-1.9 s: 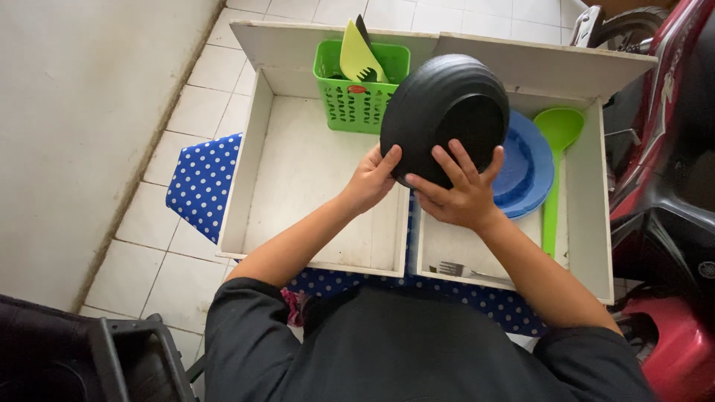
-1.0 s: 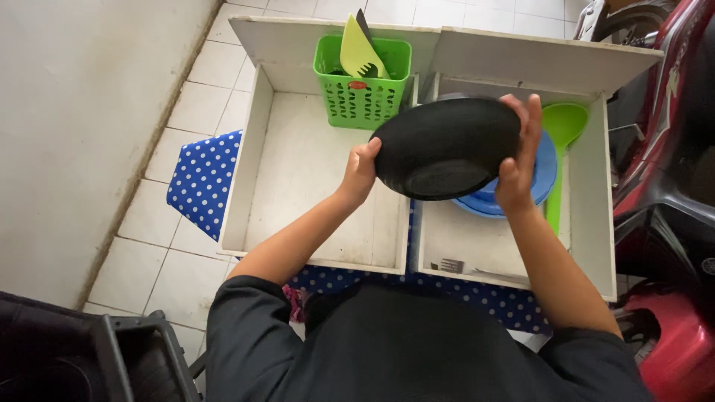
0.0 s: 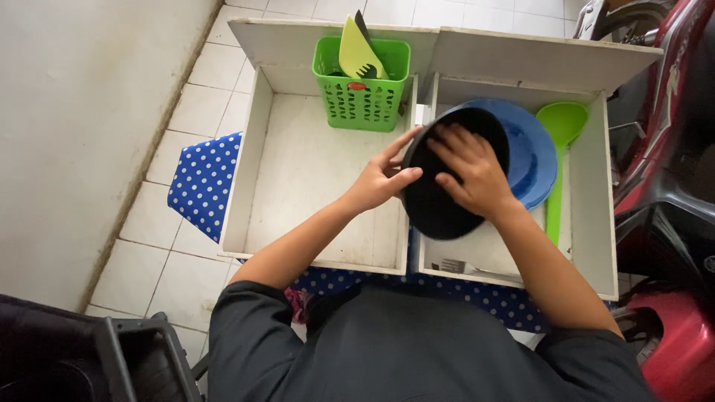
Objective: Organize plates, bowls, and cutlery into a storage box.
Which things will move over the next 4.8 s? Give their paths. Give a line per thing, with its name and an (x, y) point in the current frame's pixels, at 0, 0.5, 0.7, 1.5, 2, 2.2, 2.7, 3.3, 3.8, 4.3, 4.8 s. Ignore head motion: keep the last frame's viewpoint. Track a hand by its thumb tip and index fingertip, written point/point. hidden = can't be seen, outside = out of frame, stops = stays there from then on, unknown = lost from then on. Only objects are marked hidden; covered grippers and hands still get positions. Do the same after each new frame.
black bowl: (455, 173) (430, 118) (449, 157) (447, 140) (469, 156) (467, 163) (471, 163) (458, 172) (472, 163) (452, 156) (462, 177)
left hand: (419, 173)/(415, 128) (407, 154)/(380, 102) (414, 167)/(404, 118) (388, 136)/(380, 108) (430, 212)/(422, 198) (422, 203)/(409, 188) (398, 151)/(403, 128) (417, 202)/(392, 187) (400, 163)/(415, 140) (427, 201)/(402, 182) (394, 202)/(386, 183)
right hand: (436, 176)/(429, 142) (420, 199)/(411, 175) (418, 211)/(404, 177) (484, 208)/(491, 200) (508, 224)/(503, 195) (533, 192)/(500, 164) (582, 137)/(540, 160) (544, 170)/(499, 163) (578, 138)/(546, 142) (509, 178)/(497, 189) (539, 132)/(500, 118)

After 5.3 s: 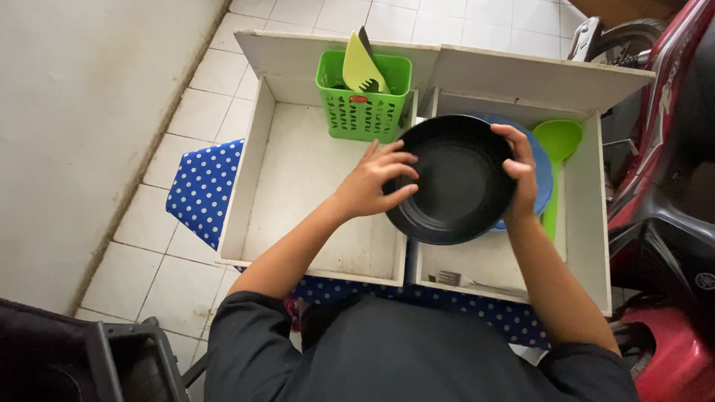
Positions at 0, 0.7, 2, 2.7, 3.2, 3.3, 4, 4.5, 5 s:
black bowl: (450, 180) (449, 170) (343, 179) (341, 183) stops
translucent blue glass plate: (490, 165) (490, 165) (490, 165) (490, 165) (491, 168) (494, 166) (543, 138) (454, 149) (470, 134)
left hand: (413, 190)/(414, 178) (422, 227)/(435, 224) (391, 202)/(373, 189) (380, 237)/(347, 212) (378, 201)/(349, 198) (377, 195)/(352, 193) (392, 178)/(380, 175) (396, 163)/(406, 150) (402, 167)/(395, 158)
right hand: (504, 167)/(493, 126) (515, 150)/(498, 122) (432, 185)/(454, 156) (432, 184)/(452, 157) (439, 186)/(444, 157) (440, 184)/(442, 156) (628, 133)/(617, 101) (536, 136)/(523, 119) (539, 139)/(538, 123)

